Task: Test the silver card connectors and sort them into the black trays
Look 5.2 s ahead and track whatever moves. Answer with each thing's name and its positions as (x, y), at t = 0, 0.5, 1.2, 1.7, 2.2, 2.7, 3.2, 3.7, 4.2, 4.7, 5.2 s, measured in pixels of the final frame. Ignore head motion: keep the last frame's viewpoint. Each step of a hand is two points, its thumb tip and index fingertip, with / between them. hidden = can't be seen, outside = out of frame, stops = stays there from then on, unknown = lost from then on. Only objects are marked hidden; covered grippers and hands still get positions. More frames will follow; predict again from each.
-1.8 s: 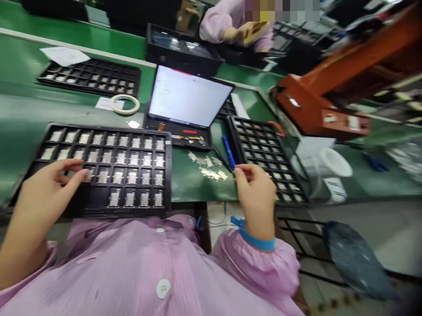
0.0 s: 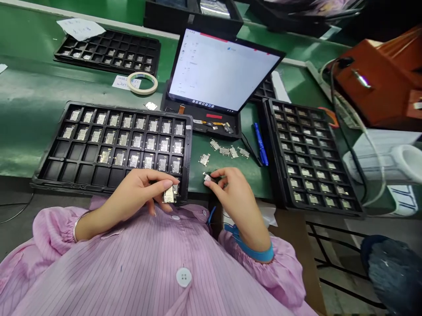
silver card connector: (169, 194) (170, 186) (168, 190) (169, 193) (171, 194) (171, 194) (163, 194) (99, 171) (100, 178) stops
silver card connector: (207, 178) (192, 191) (182, 192) (184, 195) (185, 197) (184, 198) (174, 197) (117, 176) (116, 180) stops
silver card connector: (204, 160) (204, 160) (204, 160) (204, 160) (204, 160) (204, 160) (204, 160) (204, 160) (206, 164) (208, 168) (173, 203)
left hand: (173, 181)/(178, 184) (173, 186)/(178, 172) (169, 192)/(177, 176) (169, 196)/(177, 181) (170, 197)/(178, 181) (169, 197)/(178, 181) (166, 196)/(173, 183) (98, 170)/(103, 164) (93, 181)/(97, 171) (159, 194)/(162, 191) (177, 196)/(162, 196)
right hand: (207, 178)/(213, 178) (193, 190)/(200, 195) (183, 190)/(192, 202) (188, 191)/(195, 205) (189, 193)/(196, 207) (189, 193)/(195, 208) (181, 193)/(186, 207) (123, 176)/(126, 185) (191, 156)/(196, 167) (212, 171)/(213, 166) (218, 149)/(218, 150)

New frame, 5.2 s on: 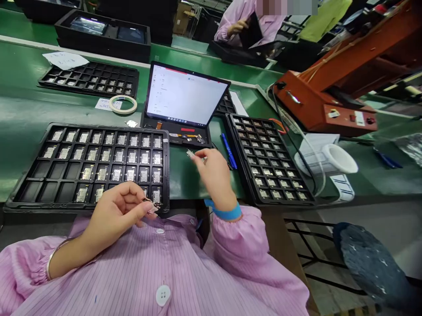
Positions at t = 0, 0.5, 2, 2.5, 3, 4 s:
silver card connector: (151, 208) (146, 196) (144, 208) (144, 209) (143, 207) (141, 203)
silver card connector: (191, 155) (184, 166) (162, 210) (162, 213) (163, 211) (159, 212)
left hand: (153, 200)/(142, 203) (148, 192)/(145, 191) (145, 204)/(154, 199) (146, 203)/(153, 199) (146, 204)/(155, 198) (151, 206)/(155, 199)
right hand: (192, 158)/(193, 159) (185, 167)/(185, 165) (160, 203)/(169, 209) (161, 205)/(170, 213) (161, 204)/(169, 211) (156, 204)/(164, 211)

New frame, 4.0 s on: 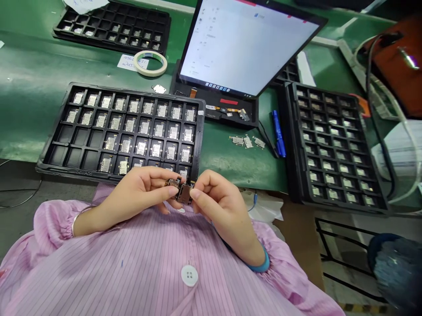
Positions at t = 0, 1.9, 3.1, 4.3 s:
silver card connector: (174, 186) (75, 156) (73, 159) (73, 159)
silver card connector: (185, 194) (91, 160) stops
silver card connector: (237, 140) (230, 143) (232, 158) (190, 188)
silver card connector: (248, 141) hidden (243, 152) (207, 187)
left hand: (183, 190)/(186, 182) (64, 153)/(62, 153) (135, 176)/(136, 171) (186, 186)/(190, 176)
right hand: (189, 188)/(198, 197) (225, 144)/(232, 142) (233, 153)/(236, 154) (207, 187)/(215, 199)

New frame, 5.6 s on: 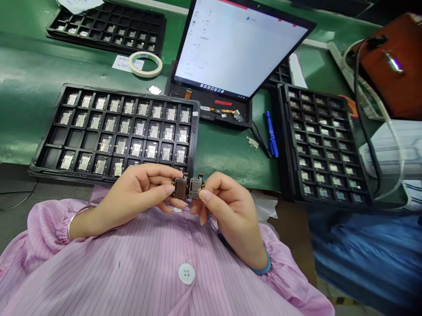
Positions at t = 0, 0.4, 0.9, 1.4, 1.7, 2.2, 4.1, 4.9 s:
silver card connector: (180, 188) (181, 188) (181, 189) (179, 187) (93, 133) (76, 138) hidden (82, 144)
silver card connector: (196, 188) (196, 189) (196, 190) (193, 189) (175, 169) (140, 169) hidden (66, 141)
silver card connector: (253, 143) (253, 143) (253, 143) (253, 143) (253, 143) (253, 143) (236, 146) (170, 195)
left hand: (179, 186)/(185, 177) (180, 186)/(186, 178) (180, 186)/(185, 177) (179, 186)/(184, 179) (94, 136)/(95, 124) (78, 137)/(82, 136) (103, 154)/(99, 141) (167, 196)/(180, 199)
right hand: (198, 190)/(207, 202) (198, 190)/(206, 202) (196, 190)/(205, 202) (194, 189)/(203, 203) (179, 170)/(185, 183) (146, 168)/(153, 180) (241, 147)/(236, 146) (175, 192)/(181, 198)

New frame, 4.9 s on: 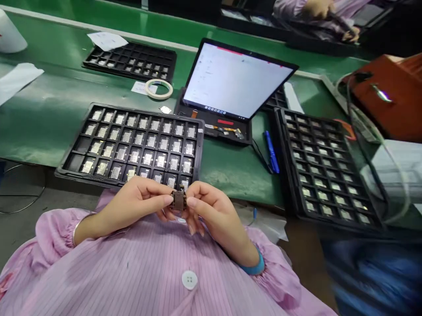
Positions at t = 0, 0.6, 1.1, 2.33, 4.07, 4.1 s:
silver card connector: (179, 200) (183, 205) (181, 203) (179, 202) (53, 146) (48, 143)
left hand: (178, 199)/(189, 202) (181, 202)/(193, 207) (180, 200)/(191, 200) (177, 199)/(189, 196) (57, 148)/(56, 146) (54, 147)/(54, 146)
right hand: (185, 195)/(189, 203) (188, 199)/(193, 208) (186, 198)/(191, 207) (185, 199)/(190, 207) (182, 184)/(185, 195) (182, 184)/(186, 195)

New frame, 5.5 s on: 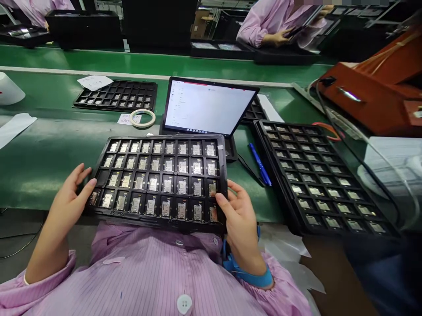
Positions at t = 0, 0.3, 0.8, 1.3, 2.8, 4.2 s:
black compartment tray: (160, 182) (173, 183) stops
silver card connector: hidden hidden hidden (199, 176) (231, 197) (228, 196)
silver card connector: (212, 168) (212, 168) (228, 176) (234, 177) (259, 194) (254, 193)
right hand: (217, 190)/(224, 181) (231, 196)/(237, 187) (227, 177)/(222, 175) (232, 180)/(230, 170) (254, 195)/(265, 170) (250, 193)/(259, 170)

